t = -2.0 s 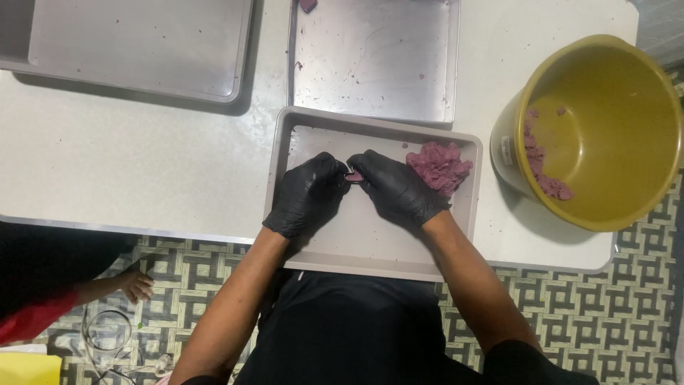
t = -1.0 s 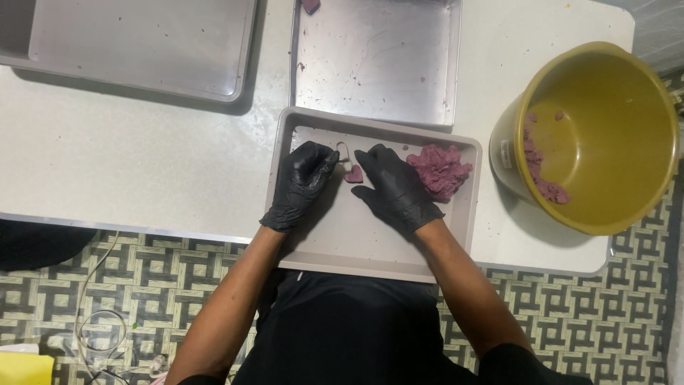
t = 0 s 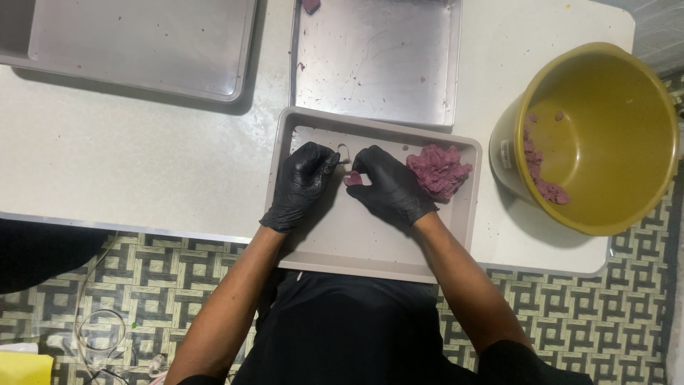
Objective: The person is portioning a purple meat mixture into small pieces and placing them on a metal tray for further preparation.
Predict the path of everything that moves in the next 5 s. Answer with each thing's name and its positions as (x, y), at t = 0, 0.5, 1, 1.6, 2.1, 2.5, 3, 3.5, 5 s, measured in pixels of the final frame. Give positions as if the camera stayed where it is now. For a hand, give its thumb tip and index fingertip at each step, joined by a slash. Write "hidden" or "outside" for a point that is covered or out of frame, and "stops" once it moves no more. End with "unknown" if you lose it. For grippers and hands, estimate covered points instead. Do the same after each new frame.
metal heart-shaped cutter: (342, 154) (334, 144) (319, 139) (318, 136) (319, 137) (321, 138) (322, 138) (328, 141) (334, 150)
small purple meat piece: (353, 179) (354, 181) (332, 44) (306, 5) (306, 11) (307, 16) stops
left hand: (336, 156)/(337, 163) (325, 145)/(327, 152) (310, 143)/(314, 149) (306, 141)/(311, 145) (307, 140)/(313, 146) (312, 142)/(315, 148) (311, 143)/(314, 149) (316, 144)/(322, 152) (327, 153)/(326, 158)
right hand: (350, 187)/(356, 175) (349, 187)/(346, 170) (317, 42)/(326, 32) (303, 13)/(311, 7) (304, 6)/(315, 16) (315, 14)/(322, 10) (317, 17)/(315, 5) (339, 12)/outside (430, 181)/(429, 170)

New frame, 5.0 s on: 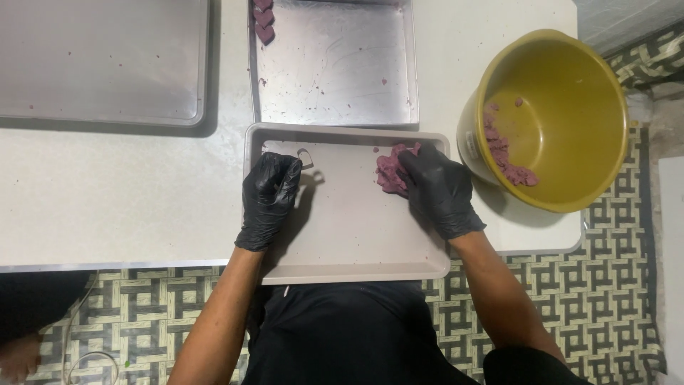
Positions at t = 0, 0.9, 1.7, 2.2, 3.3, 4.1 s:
metal heart-shaped cutter: (305, 159) (308, 160) (311, 165) (312, 166) (315, 170) (324, 185)
small purple meat piece: hidden (408, 176) (353, 199) stops
left hand: (298, 163)/(297, 169) (303, 164)/(300, 170) (305, 170)/(304, 178) (304, 169)/(304, 179) (306, 170)/(305, 186) (320, 184)/(316, 191)
right hand: (402, 178)/(400, 167) (422, 155)/(404, 158) (346, 205)/(345, 196) (358, 210)/(354, 187) (366, 205)/(365, 200) (363, 209)/(358, 185)

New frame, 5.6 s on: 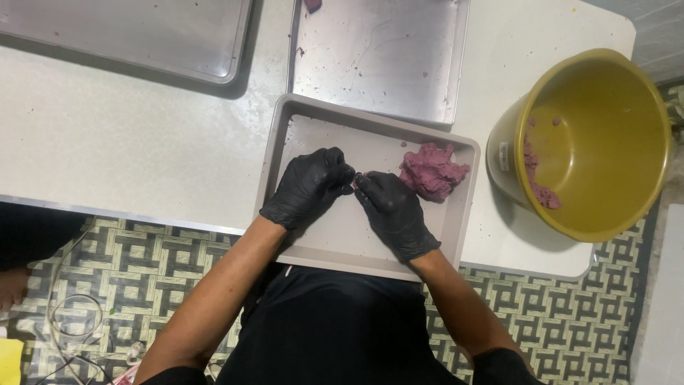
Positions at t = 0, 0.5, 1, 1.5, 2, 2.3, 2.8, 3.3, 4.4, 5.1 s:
right hand: (357, 190)/(356, 180) (372, 191)/(374, 173) (364, 196)/(362, 175) (359, 190)/(355, 185) (360, 196)/(360, 179) (371, 194)/(376, 178) (369, 192)/(372, 169) (364, 185)/(364, 166) (370, 179)/(370, 168) (365, 182)/(360, 180)

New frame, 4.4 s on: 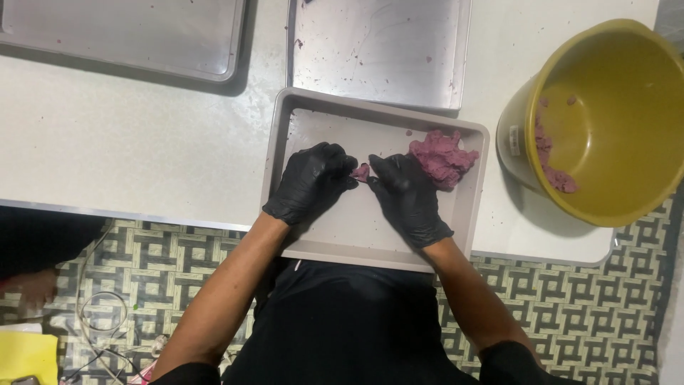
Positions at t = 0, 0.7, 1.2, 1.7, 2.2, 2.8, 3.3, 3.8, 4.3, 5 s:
right hand: (374, 171)/(373, 160) (369, 174)/(364, 172) (368, 169)/(372, 168) (364, 184)/(363, 178) (367, 184)/(356, 173) (369, 181)/(374, 164) (367, 194)/(365, 181) (369, 191)/(363, 177) (377, 185)/(372, 165) (368, 183)/(374, 165)

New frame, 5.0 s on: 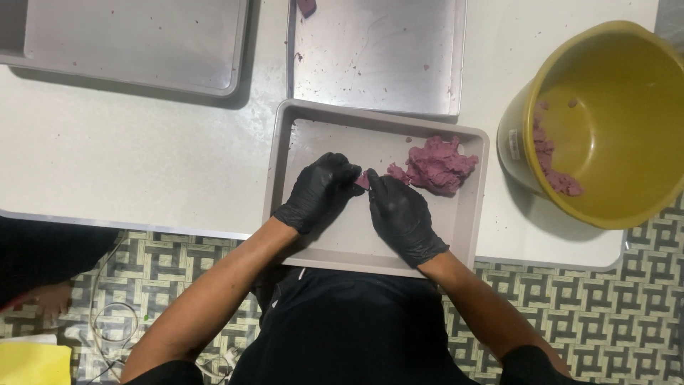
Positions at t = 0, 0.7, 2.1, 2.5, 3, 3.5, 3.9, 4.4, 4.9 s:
left hand: (358, 188)/(356, 186) (364, 194)/(363, 175) (361, 193)/(354, 169) (346, 186)/(344, 167) (348, 185)/(345, 172) (350, 184)/(348, 171) (349, 185)/(351, 170) (350, 185)/(355, 176) (353, 189)/(358, 187)
right hand: (368, 190)/(373, 172) (393, 190)/(399, 176) (398, 183)/(405, 183) (381, 184)/(387, 171) (355, 178)/(352, 170) (360, 179)/(357, 173) (361, 177)/(355, 173) (365, 181)/(371, 178) (372, 179)/(366, 169)

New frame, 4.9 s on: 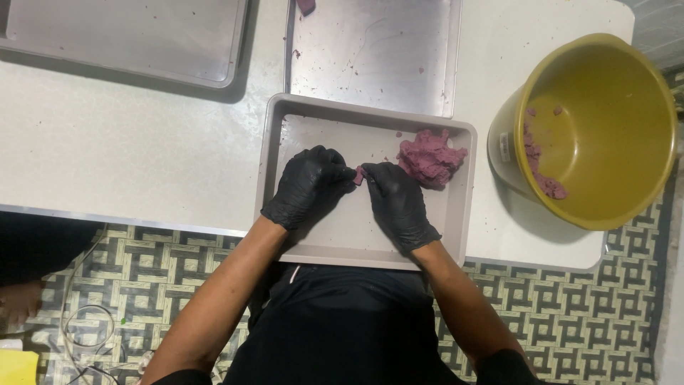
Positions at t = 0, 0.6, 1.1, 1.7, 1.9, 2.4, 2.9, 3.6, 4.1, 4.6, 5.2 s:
left hand: (349, 187)/(354, 184) (351, 182)/(351, 182) (358, 184)/(351, 176) (349, 180)/(349, 179) (345, 183)/(348, 173) (347, 181)/(349, 175) (349, 178)/(351, 178) (348, 178)/(352, 177) (345, 179)/(347, 174) (344, 174)/(345, 168) (346, 172)/(339, 172)
right hand: (367, 178)/(361, 168) (382, 185)/(372, 167) (382, 169)/(382, 160) (370, 186)/(363, 167) (375, 199)/(358, 169) (371, 200)/(365, 171) (376, 197)/(360, 168) (373, 197)/(356, 167) (377, 202)/(355, 166) (373, 198)/(344, 169) (363, 188)/(353, 156)

